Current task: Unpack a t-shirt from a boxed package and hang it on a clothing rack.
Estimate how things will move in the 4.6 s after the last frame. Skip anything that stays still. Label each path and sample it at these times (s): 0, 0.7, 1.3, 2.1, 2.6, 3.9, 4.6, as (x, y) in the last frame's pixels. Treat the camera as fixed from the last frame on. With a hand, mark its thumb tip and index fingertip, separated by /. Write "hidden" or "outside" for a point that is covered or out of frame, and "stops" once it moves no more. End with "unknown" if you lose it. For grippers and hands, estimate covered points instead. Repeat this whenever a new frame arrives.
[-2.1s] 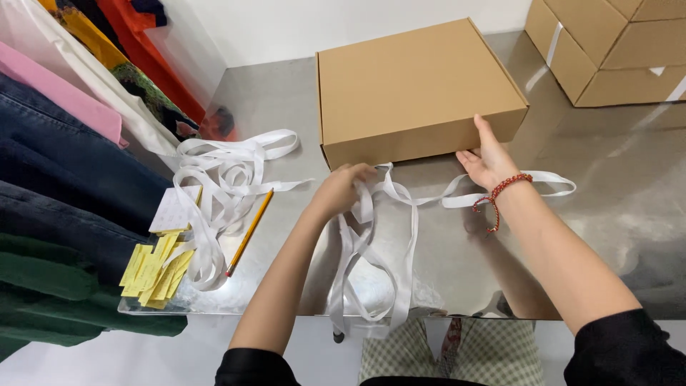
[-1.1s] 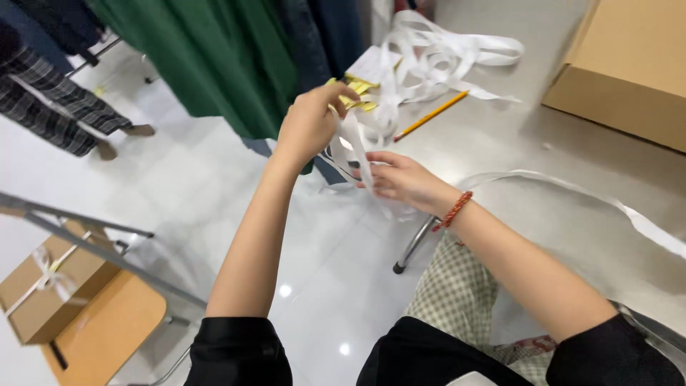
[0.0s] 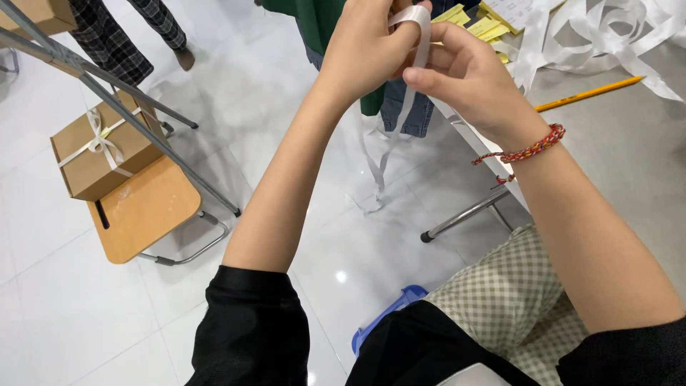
long white ribbon: (407, 91) (385, 20) (411, 110) (397, 91) (423, 84) (407, 111) (404, 112)
left hand: (410, 19)/(408, 22) (359, 40)/(344, 39) (420, 29)/(401, 50) (415, 20)/(404, 43) (425, 6)/outside (405, 153)/(432, 165) (418, 136)/(414, 113)
right hand: (410, 80)/(405, 43) (471, 4)/(475, 7) (424, 31)/(397, 58) (443, 26)/(414, 15) (404, 101)/(394, 82) (411, 58)/(387, 42) (400, 81)/(374, 70)

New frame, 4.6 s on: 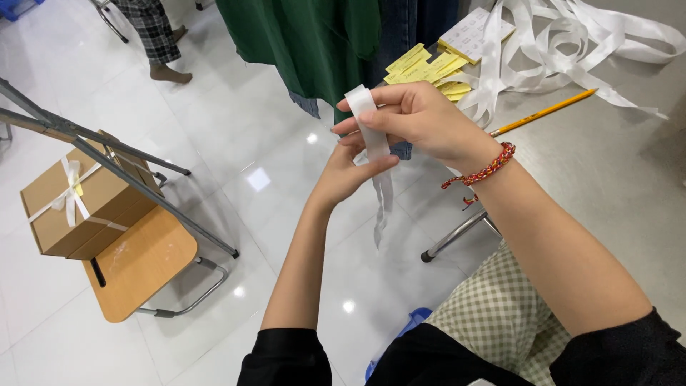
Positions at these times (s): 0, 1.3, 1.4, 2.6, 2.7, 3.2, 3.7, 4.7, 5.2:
long white ribbon: (375, 145) (395, 151) (400, 158) (329, 158) (332, 163) (371, 144) (336, 146) (404, 159) (416, 165)
left hand: (392, 164)/(387, 144) (421, 218)/(430, 233) (422, 232)/(430, 247) (314, 75)/(331, 72) (305, 78)/(323, 75) (392, 104)/(412, 96) (299, 57)/(322, 43) (405, 188)/(418, 172) (447, 200)/(453, 193)
right hand: (365, 121)/(342, 111) (383, 64)/(368, 53) (392, 69)/(381, 54) (358, 229)/(352, 235) (363, 228)/(357, 230) (364, 167)/(358, 142) (376, 214)/(369, 229) (398, 136)/(371, 143) (407, 121)/(379, 114)

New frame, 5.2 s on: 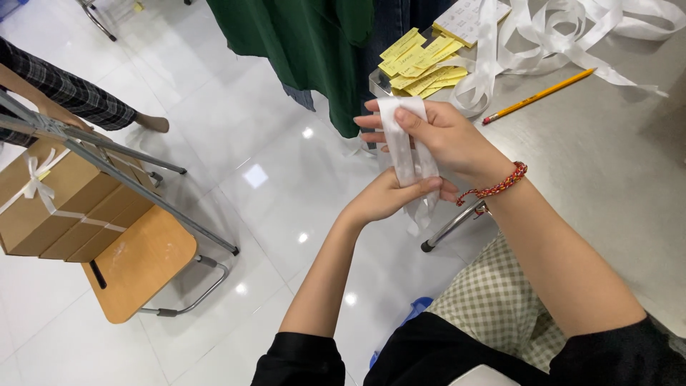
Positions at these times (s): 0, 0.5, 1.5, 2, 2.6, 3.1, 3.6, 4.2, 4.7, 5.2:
long white ribbon: (411, 155) (420, 135) (526, 31) outside (530, 42) (536, 39) (542, 43) (566, 48) (566, 52) (552, 43)
yellow pencil: (539, 95) (539, 95) (539, 95) (539, 95) (539, 95) (539, 95) (539, 95) (533, 112) (548, 98) (572, 72)
left hand: (442, 190)/(448, 183) (428, 198)/(439, 204) (428, 122)/(425, 117) (553, 107)/(525, 44) (499, 112)/(505, 70) (525, 92)/(518, 79) (508, 111)/(492, 91) (508, 116)/(526, 67) (524, 110)/(514, 107) (621, 107)/(629, 98)
right hand: (400, 111)/(372, 105) (420, 71)/(389, 72) outside outside (547, 18)/(548, 24) (566, 74)/(575, 60) (572, 31)/(570, 31) (570, 107)/(560, 97) (569, 95)/(568, 78) (670, 101)/(669, 79)

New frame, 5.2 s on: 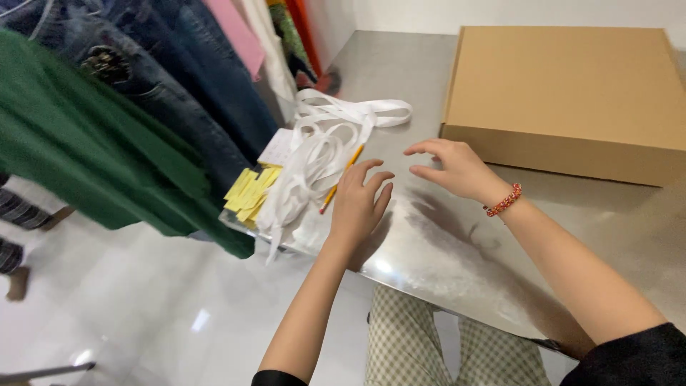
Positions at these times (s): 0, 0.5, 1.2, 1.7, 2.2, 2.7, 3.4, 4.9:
brown cardboard box: (563, 99) (563, 99) (571, 103) (566, 119) (596, 113) (609, 89) (581, 66) (560, 72)
left hand: (389, 185)/(390, 177) (437, 141)/(414, 130) (435, 146)/(428, 143) (450, 148)/(419, 150) (429, 133)/(430, 128) (493, 16)/outside outside (459, 65)/(446, 66)
right hand: (415, 171)/(409, 155) (669, 171)/outside outside/(675, 186) outside/(675, 185) outside (647, 187)/(668, 167) (645, 198)/(661, 212) (681, 178)/outside

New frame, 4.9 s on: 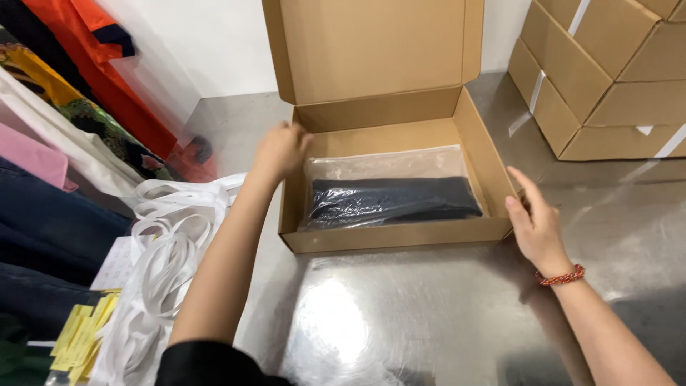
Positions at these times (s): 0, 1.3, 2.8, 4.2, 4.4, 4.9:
brown cardboard box: (386, 134) (360, 162) stops
clear plastic zip bag: (388, 190) (366, 173) (357, 206) (353, 298) (352, 294) (376, 294)
folded dark t-shirt: (392, 202) (371, 172) (359, 213) (385, 205) stops
left hand: (308, 137)/(300, 138) (305, 188)/(275, 130) (273, 176)/(277, 188) (367, 284)/(367, 321) (361, 279)/(365, 316) (268, 262)/(268, 292)
right hand: (510, 203)/(510, 171) (471, 166)/(469, 116) (497, 137)/(486, 157) (356, 290)/(363, 343) (370, 282)/(373, 331) (527, 233)/(514, 275)

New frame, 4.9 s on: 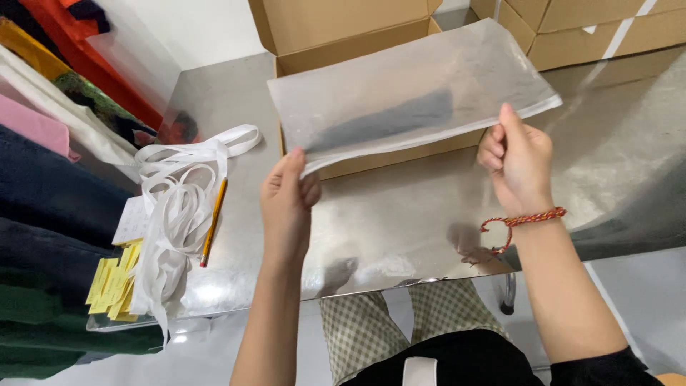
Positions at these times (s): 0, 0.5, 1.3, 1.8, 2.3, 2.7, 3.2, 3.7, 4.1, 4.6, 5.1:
clear plastic zip bag: (407, 99) (437, 127) (455, 134) (452, 132) (468, 138) (464, 131) (492, 111) (469, 145) (455, 158) (457, 159) (449, 138)
folded dark t-shirt: (381, 122) (381, 122) (381, 122) (381, 122) (381, 122) (381, 122) (381, 122) (381, 122) (368, 130) (366, 125) (365, 87)
left hand: (298, 150)/(302, 172) (378, 152)/(359, 137) (523, 206)/(507, 166) (518, 186)/(526, 155) (495, 168)/(488, 166) (503, 98)/(490, 107) (457, 44)/(450, 56) (460, 65)/(448, 71) (332, 73)/(339, 81) (311, 137)/(306, 130) (312, 92)/(309, 102)
right hand: (509, 102)/(502, 139) (623, 64)/(606, 98) (681, 61)/(658, 98) (675, 56)/(650, 94) outside/(667, 98) (509, 178)/(515, 95) (500, 170)/(499, 177) (405, 127)/(399, 110) (386, 150)/(356, 96) (382, 99)/(382, 107) (384, 55)/(381, 46)

